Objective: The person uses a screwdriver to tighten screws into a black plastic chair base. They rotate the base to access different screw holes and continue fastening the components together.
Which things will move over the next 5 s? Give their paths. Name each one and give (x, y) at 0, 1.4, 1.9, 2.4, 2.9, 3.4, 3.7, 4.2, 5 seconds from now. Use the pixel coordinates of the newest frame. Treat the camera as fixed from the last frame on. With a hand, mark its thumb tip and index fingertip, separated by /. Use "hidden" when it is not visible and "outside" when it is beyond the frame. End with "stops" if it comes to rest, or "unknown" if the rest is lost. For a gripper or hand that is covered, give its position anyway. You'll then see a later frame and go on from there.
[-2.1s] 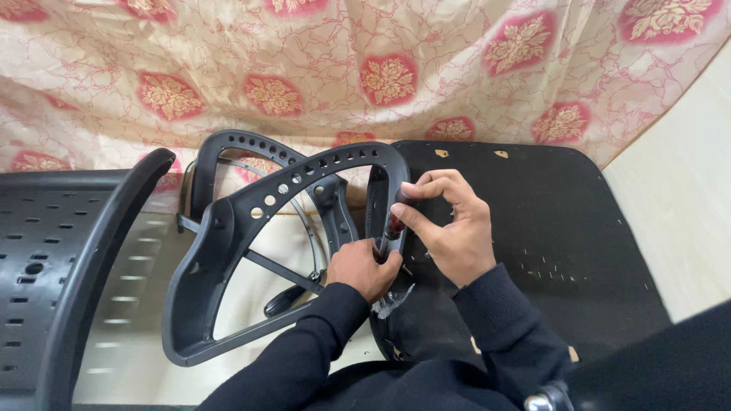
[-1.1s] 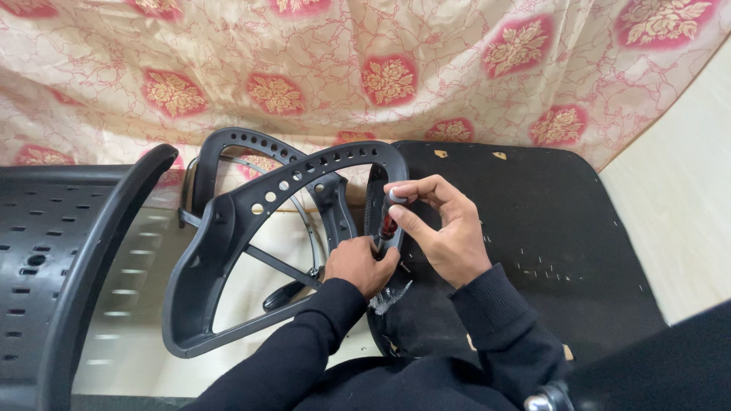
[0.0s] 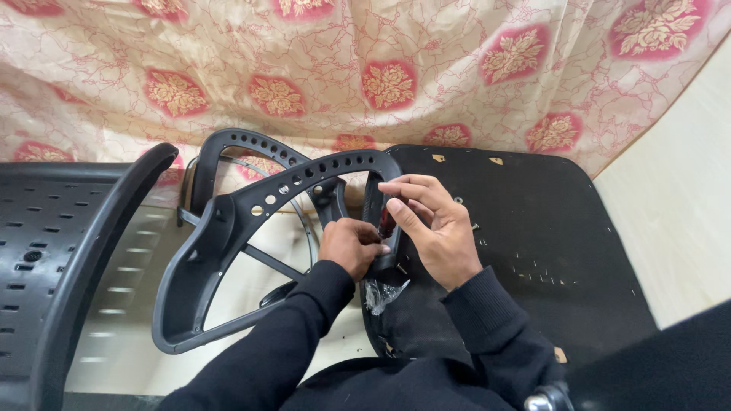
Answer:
black plastic perforated armrest frame: (270, 208) (268, 210) (269, 209) (268, 209) (267, 211) (261, 218) (253, 229) (261, 220) (260, 219)
left hand: (384, 249)/(378, 237) (373, 246)/(376, 235) (379, 250)/(374, 242) (384, 248)/(388, 237) (392, 246)/(381, 242) (396, 266)/(355, 310) (396, 271)/(362, 312) (396, 265)/(360, 305) (395, 263)/(360, 304)
right hand: (394, 205)/(384, 188) (391, 193)/(384, 169) (388, 190)/(385, 168) (396, 188)/(388, 170) (395, 193)/(412, 172) (385, 210)/(373, 192) (371, 217)/(372, 200) (376, 215)/(382, 206) (380, 217)/(380, 206)

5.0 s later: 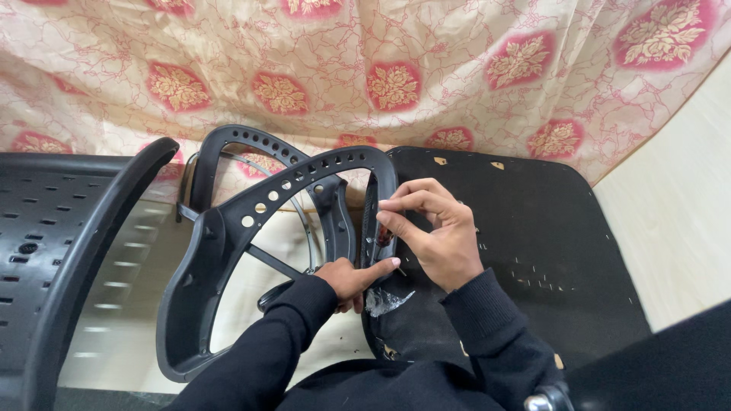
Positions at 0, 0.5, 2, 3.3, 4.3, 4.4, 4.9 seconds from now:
black plastic perforated armrest frame: (260, 217) (264, 213) (273, 195) stops
left hand: (395, 264)/(359, 304) (394, 261)/(353, 301) (386, 245)/(370, 254) (385, 251)/(368, 262) (385, 253)/(366, 267) (386, 252)/(366, 267) (386, 252)/(361, 273)
right hand: (383, 219)/(384, 208) (382, 217)/(389, 205) (384, 211)/(383, 192) (370, 216)/(383, 201) stops

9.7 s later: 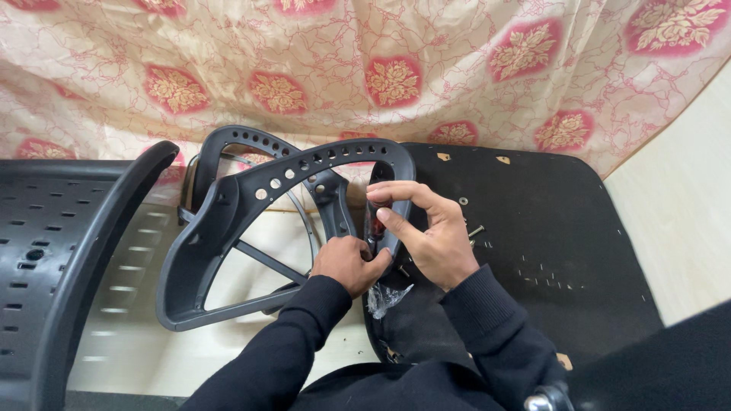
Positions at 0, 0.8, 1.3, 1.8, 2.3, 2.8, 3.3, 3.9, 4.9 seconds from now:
red-handled screwdriver: (378, 225) (379, 228) (380, 223) (374, 226) (377, 221) (381, 221) (386, 211) (384, 214) (379, 213)
left hand: (389, 252)/(364, 269) (389, 252)/(364, 271) (389, 251)/(363, 268) (403, 266)/(362, 271) (376, 243)/(381, 233) (382, 246)/(372, 236) (386, 244)/(390, 231) (378, 249)/(369, 244) (382, 245)/(375, 242)
right hand: (380, 215)/(376, 200) (376, 217)/(390, 201) (385, 213)/(381, 194) (380, 215)/(369, 202) (381, 203)/(380, 197) (371, 205)/(384, 185) (390, 192)/(385, 168) (374, 203)/(375, 175) (381, 208)/(379, 181)

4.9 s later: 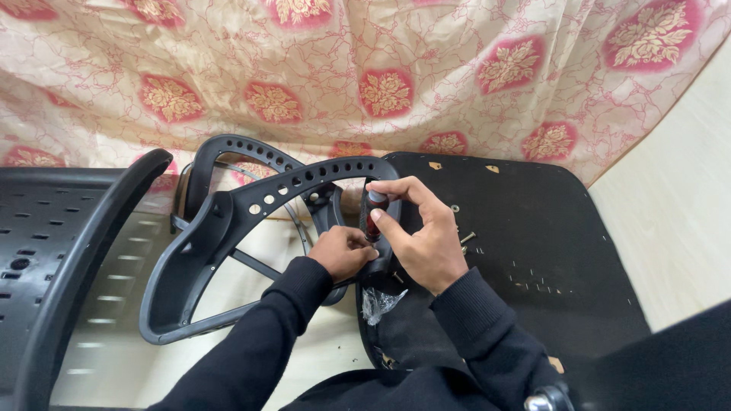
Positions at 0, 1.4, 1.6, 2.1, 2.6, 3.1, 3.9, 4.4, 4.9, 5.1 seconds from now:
left hand: (376, 253)/(368, 250) (394, 282)/(362, 267) stops
right hand: (375, 216)/(374, 191) (364, 214)/(380, 207) (377, 208)/(378, 196) (375, 214)/(377, 201) (380, 210)/(384, 198) (371, 221)/(369, 206) (365, 221)/(379, 210) (368, 221)/(381, 209) (366, 222)/(383, 210) (375, 218)/(375, 202)

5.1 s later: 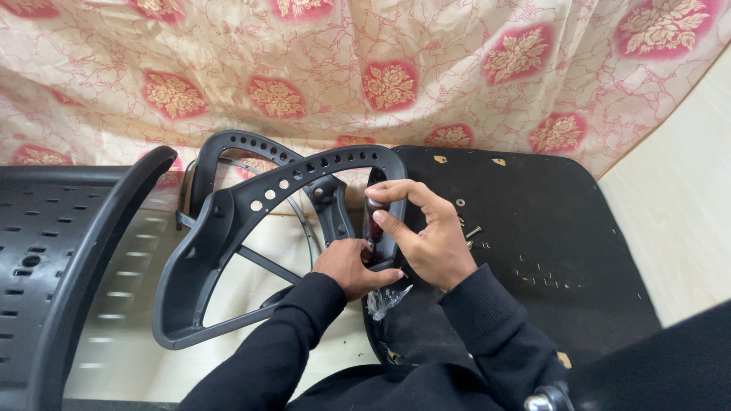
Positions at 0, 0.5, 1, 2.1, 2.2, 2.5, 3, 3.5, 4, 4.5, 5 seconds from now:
left hand: (399, 277)/(367, 262) (399, 278)/(366, 264) (398, 278)/(367, 266) (394, 272)/(357, 277) (390, 278)/(357, 280) (384, 279)/(356, 273) (380, 289)/(352, 281) (378, 292)/(350, 279) (370, 298)/(345, 281) (371, 299)/(346, 278) (372, 259)/(390, 225)
right hand: (378, 217)/(378, 199) (370, 222)/(372, 206) (374, 218)/(379, 208) (380, 214)/(382, 206) (372, 214)/(386, 213) (379, 217)/(375, 205) (385, 218)/(378, 202) (377, 223)/(377, 203) (379, 223)/(380, 205) (388, 219)/(387, 201) (391, 215)/(375, 205)

